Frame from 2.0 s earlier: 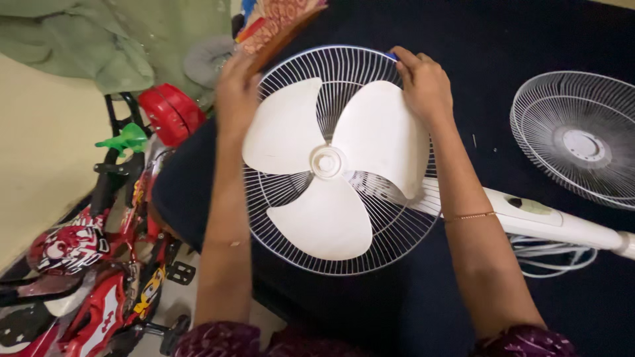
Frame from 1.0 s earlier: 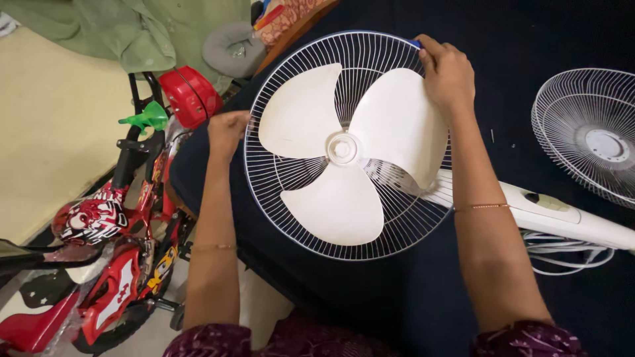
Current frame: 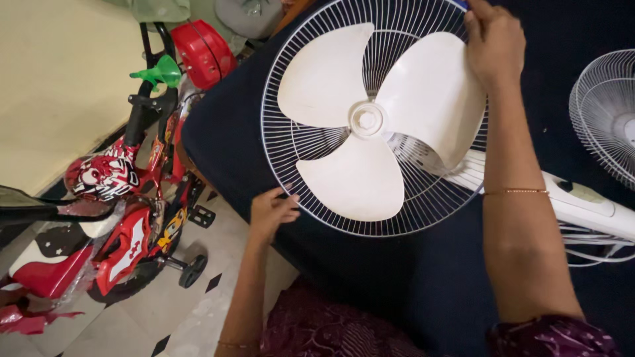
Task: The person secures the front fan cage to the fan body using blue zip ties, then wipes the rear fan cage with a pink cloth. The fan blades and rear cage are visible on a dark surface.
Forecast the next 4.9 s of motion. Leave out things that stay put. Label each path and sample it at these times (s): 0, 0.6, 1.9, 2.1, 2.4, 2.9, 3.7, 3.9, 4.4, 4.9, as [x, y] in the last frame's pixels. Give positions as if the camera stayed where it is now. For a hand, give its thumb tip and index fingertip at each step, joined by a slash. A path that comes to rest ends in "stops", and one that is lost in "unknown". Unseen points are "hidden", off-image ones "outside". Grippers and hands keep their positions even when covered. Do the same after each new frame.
white pedestal fan: [366, 120] [365, 125] [367, 140] [367, 140] [365, 142] [364, 140] [362, 144] [360, 139] stops
blue cage rim ring with clasp: [461, 4] [465, 8] [458, 21] [461, 21] [457, 23] [463, 27] [453, 24] [457, 20] [462, 21] [462, 20]
left hand: [295, 195]/[291, 189] [299, 204]/[284, 193] [458, 31]/[455, 22] [459, 41]/[453, 23] [457, 34]/[454, 21] [469, 33]/[458, 26] [473, 39]/[449, 22] [473, 37]/[448, 20] [475, 38]/[452, 22] [474, 38]/[453, 25]
right hand: [471, 16]/[470, 2] [469, 17]/outside [488, 18]/outside [485, 18]/outside [478, 20]/outside [480, 36]/[480, 22] [536, 84]/[532, 69] [491, 164]/[491, 156] [490, 177]/[490, 178] [474, 153]/[512, 117]

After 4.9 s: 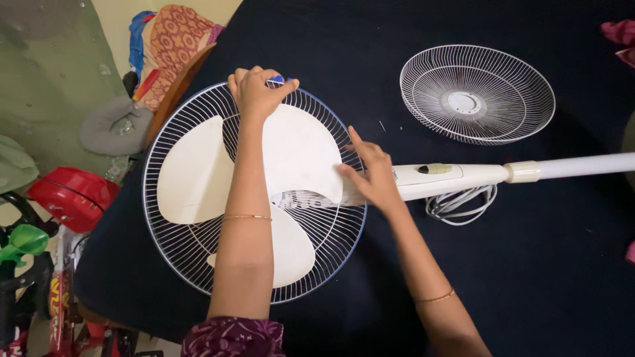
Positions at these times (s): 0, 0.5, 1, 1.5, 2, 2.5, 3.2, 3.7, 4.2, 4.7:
white pedestal fan: [258, 196] [259, 197] [260, 196] [261, 193] [259, 200] [229, 190] [249, 195] [267, 191] [263, 190] [261, 191]
blue cage rim ring with clasp: [278, 79] [277, 81] [293, 81] [282, 80] [277, 83] [251, 76] [270, 78] [290, 72] [290, 74] [295, 76]
left hand: [299, 85]/[281, 82] [295, 82]/[277, 78] [287, 69]/[280, 82] [303, 78]/[281, 81] [292, 84]/[277, 86] [268, 82]/[255, 81] [288, 80]/[275, 82] [303, 70]/[291, 79] [304, 73]/[291, 78] [278, 77]/[291, 69]
right hand: [339, 168]/[350, 129] [334, 118]/[325, 104] [311, 93]/[317, 92] [304, 94]/[302, 85] [358, 150]/[367, 166] [336, 166]/[343, 174] [359, 159]/[360, 157] [376, 131]/[366, 133] [306, 75]/[304, 84] [309, 81]/[304, 85]

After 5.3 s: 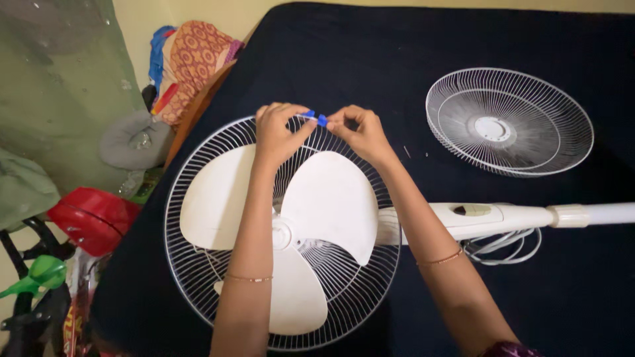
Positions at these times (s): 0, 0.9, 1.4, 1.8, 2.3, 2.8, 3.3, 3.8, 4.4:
thin metal screw: [407, 152] [407, 152] [407, 152] [407, 152] [407, 152] [407, 152] hidden hidden [362, 133]
left hand: [316, 121]/[308, 112] [332, 126]/[308, 121] [331, 125]/[308, 120] [326, 126]/[307, 121] [338, 125]/[307, 121] [329, 119]/[307, 119] [326, 120]/[305, 119] [330, 120]/[307, 121] [331, 120]/[309, 117]
right hand: [328, 126]/[328, 124] [329, 124]/[326, 124] [336, 123]/[326, 127] [331, 124]/[324, 123] [330, 120]/[321, 123] [347, 123]/[340, 116] [397, 149]/[398, 142] [394, 144]/[394, 144] [357, 134]/[353, 127]

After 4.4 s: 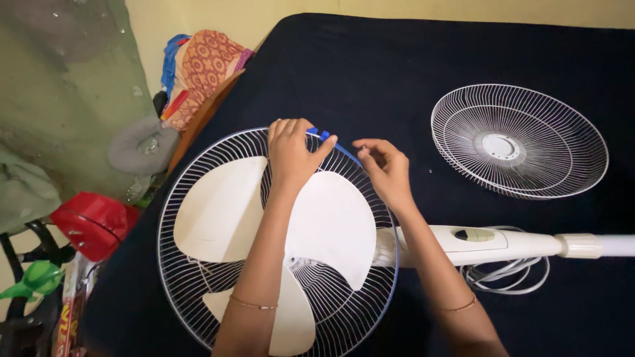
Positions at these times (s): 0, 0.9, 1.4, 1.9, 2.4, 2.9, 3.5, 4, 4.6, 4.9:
white pedestal fan: [275, 251] [263, 252] [251, 240] [252, 247] [249, 239] [244, 236] [248, 239] [252, 243] stops
blue cage rim ring with clasp: [319, 133] [353, 162] [356, 173] [355, 170] [354, 168] [349, 163] [355, 166] stops
thin metal screw: [364, 149] [379, 195] [378, 210] [379, 190] [378, 186] [367, 171] [376, 168] [366, 178] stops
left hand: [334, 136]/[312, 132] [363, 170]/[345, 158] [365, 182]/[352, 164] [362, 177]/[350, 163] [368, 188]/[350, 161] [366, 188]/[343, 159] [371, 198]/[352, 159] stops
right hand: [359, 150]/[355, 143] [381, 202]/[377, 190] [379, 215]/[382, 205] [384, 188]/[383, 191] [393, 176]/[387, 183] [382, 172]/[377, 180] [393, 166]/[387, 171] [378, 189]/[377, 181] [373, 192]/[372, 180] [374, 191]/[375, 184]

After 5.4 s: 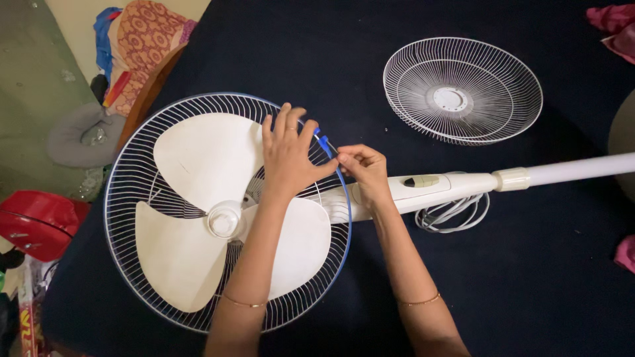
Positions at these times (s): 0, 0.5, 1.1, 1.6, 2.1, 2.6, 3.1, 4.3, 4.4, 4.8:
thin metal screw: [332, 148] [334, 147] [329, 138] [325, 134] [322, 132] [324, 135] [324, 136] [314, 125] stops
left hand: [336, 161]/[315, 129] [338, 159]/[310, 116] [340, 160]/[312, 126] [339, 161]/[311, 126] [335, 161]/[311, 125] [336, 160]/[311, 126] [338, 159]/[311, 127] [335, 158]/[308, 112] [336, 159]/[301, 102] [334, 158]/[301, 113]
right hand: [341, 157]/[339, 151] [343, 156]/[342, 151] [338, 148]/[338, 147] [337, 150]/[334, 145] [332, 148]/[325, 137] [334, 148]/[334, 138] [332, 146]/[333, 139] [326, 143]/[318, 136] [324, 141]/[318, 140] [327, 142]/[322, 142]

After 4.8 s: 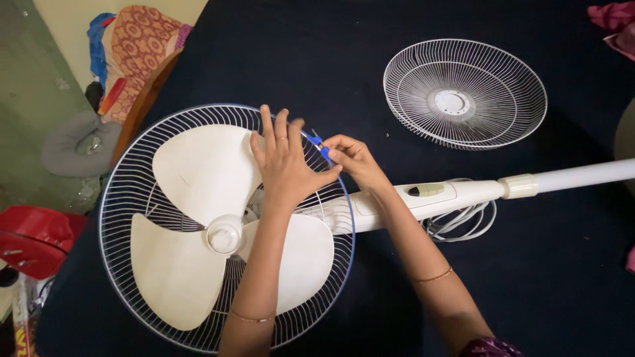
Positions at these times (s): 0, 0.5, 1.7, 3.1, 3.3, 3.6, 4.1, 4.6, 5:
white pedestal fan: [224, 238] [223, 235] [216, 227] [217, 228] [216, 227] [220, 228] [219, 234] [222, 236] [221, 241]
tiny metal nut: [387, 135] [387, 135] hidden [321, 102] [314, 113] [313, 114] [310, 130] stops
right hand: [328, 152]/[323, 151] [329, 150]/[321, 148] [392, 135]/[395, 132] [326, 101]/[328, 100] [319, 110]/[322, 107] [319, 112]/[316, 109] [315, 126]/[312, 127] stops

